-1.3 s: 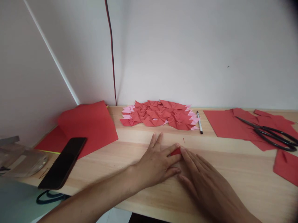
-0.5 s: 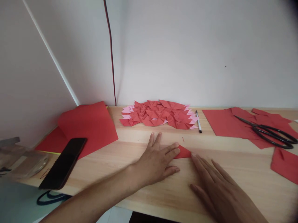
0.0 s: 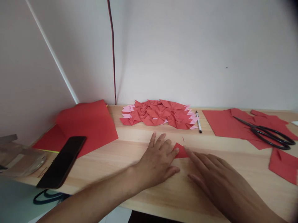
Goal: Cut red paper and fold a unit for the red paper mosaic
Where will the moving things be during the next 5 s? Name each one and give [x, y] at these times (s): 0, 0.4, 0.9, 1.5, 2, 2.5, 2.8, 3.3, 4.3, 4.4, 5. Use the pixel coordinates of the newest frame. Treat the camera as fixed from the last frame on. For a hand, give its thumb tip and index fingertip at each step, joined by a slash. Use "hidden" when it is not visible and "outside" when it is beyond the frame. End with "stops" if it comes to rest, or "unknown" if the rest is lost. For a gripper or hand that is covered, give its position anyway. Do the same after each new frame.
left hand: [180, 171]/[179, 150] [181, 171]/[179, 149] [179, 169]/[178, 153] [168, 176]/[173, 161] [166, 177]/[173, 162] [165, 176]/[173, 161] [164, 176]/[172, 162] [166, 177]/[173, 161] [164, 176]/[172, 161] [166, 175]/[172, 162] [188, 175]/[186, 152]
right hand: [193, 173]/[187, 151] [185, 158]/[177, 146] [184, 159]/[178, 146] [184, 160]/[179, 145] [182, 165]/[173, 152] [181, 163]/[173, 149] [183, 161]/[176, 145] [175, 178]/[171, 154] [193, 195]/[194, 163] [193, 194]/[193, 163] [194, 191]/[191, 165]

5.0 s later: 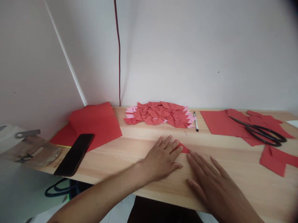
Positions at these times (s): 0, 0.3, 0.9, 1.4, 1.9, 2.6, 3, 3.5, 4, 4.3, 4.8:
left hand: [184, 166]/[183, 147] [182, 166]/[184, 147] [183, 165]/[180, 143] [181, 166]/[180, 145] [170, 170]/[171, 149] [191, 174]/[187, 148] [182, 168]/[180, 146] [177, 168]/[177, 147] [176, 169]/[176, 150] [171, 175]/[172, 157] [170, 174]/[171, 157]
right hand: [189, 180]/[187, 159] [182, 167]/[181, 147] [182, 170]/[185, 147] [188, 177]/[189, 154] [189, 176]/[189, 154] [189, 177]/[188, 155] [189, 176]/[189, 155] [183, 166]/[181, 146] [173, 161]/[171, 144] [173, 163]/[170, 147] [173, 156]/[172, 144]

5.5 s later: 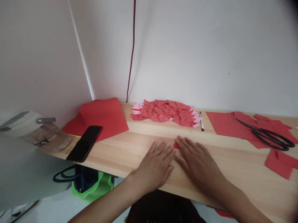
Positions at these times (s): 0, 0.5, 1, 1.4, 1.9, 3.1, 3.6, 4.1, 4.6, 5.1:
left hand: [174, 167]/[177, 152] [174, 167]/[176, 152] [180, 166]/[179, 150] [191, 159]/[189, 143] [189, 158]/[192, 144] [181, 166]/[179, 147] unknown
right hand: [178, 155]/[177, 141] [191, 165]/[187, 146] [195, 169]/[192, 149] [196, 169]/[192, 150] [195, 163]/[194, 142] [196, 173]/[189, 149] [195, 174]/[191, 149] [199, 173]/[196, 152] [182, 163]/[177, 146] [182, 164]/[177, 148]

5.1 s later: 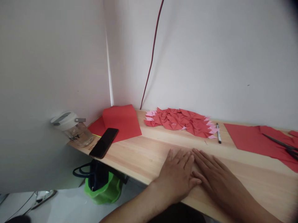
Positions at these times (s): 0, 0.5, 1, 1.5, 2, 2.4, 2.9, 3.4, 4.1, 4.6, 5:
folded red paper triangle: [198, 157] [198, 157] [198, 157] [198, 157] [198, 157] [196, 162] [203, 167] [205, 162] [203, 142] stops
left hand: [203, 180]/[195, 155] [200, 182]/[194, 160] [198, 180]/[194, 159] [195, 183]/[190, 161] [193, 182]/[190, 162] [166, 177]/[171, 165] [150, 166]/[156, 161] [196, 152]/[204, 148] [196, 140]/[193, 145] [195, 141]/[193, 146] [197, 147]/[199, 151]
right hand: [196, 174]/[190, 157] [206, 178]/[200, 158] [195, 172]/[190, 155] [198, 171]/[193, 152] [208, 162]/[200, 148] [201, 160]/[199, 158] [205, 162]/[206, 161] [201, 153]/[206, 156] [203, 137]/[195, 136] [204, 138]/[197, 138] [202, 139]/[200, 145]

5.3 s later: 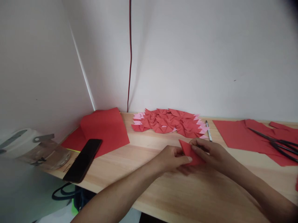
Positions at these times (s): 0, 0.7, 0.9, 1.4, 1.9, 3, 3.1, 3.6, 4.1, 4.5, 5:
folded red paper triangle: [191, 154] [178, 143] [177, 142] [176, 144] [179, 145] [180, 145] [180, 145] [182, 146] [184, 149] stops
left hand: [195, 161]/[197, 159] [181, 148]/[184, 144] [181, 148]/[183, 145] [181, 145]/[183, 145] [183, 145]/[187, 141] [188, 148]/[192, 146] [189, 149]/[192, 146] [190, 149]/[193, 147] [187, 152]/[194, 150] [190, 156]/[193, 152] [191, 156]/[191, 151]
right hand: [192, 146]/[192, 152] [189, 152]/[182, 148] [190, 151]/[182, 149] [190, 152]/[183, 150] [188, 148]/[187, 148] [188, 146]/[190, 147] [188, 146]/[189, 147] [191, 146]/[192, 149] [191, 146]/[189, 145] [191, 145]/[193, 152] [189, 144]/[193, 151]

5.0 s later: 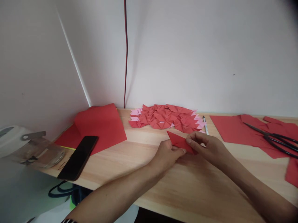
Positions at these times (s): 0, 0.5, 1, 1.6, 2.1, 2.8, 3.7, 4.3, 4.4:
folded red paper triangle: [183, 143] [183, 143] [184, 145] [180, 135] [181, 136] [182, 138] [184, 139] [187, 141] [187, 142]
left hand: [188, 151]/[188, 146] [189, 147]/[189, 145] [190, 148]/[189, 145] [179, 137]/[178, 138] [181, 138]/[182, 141] [185, 141]/[184, 144] [186, 141]/[186, 144] [190, 145]/[189, 149] [191, 146]/[191, 150]
right hand: [187, 139]/[191, 146] [188, 140]/[191, 146] [189, 139]/[192, 147] [184, 138]/[183, 144] [184, 139]/[194, 151] [182, 142]/[190, 155] [183, 145]/[191, 154] [186, 138]/[195, 153] [186, 139]/[196, 153]

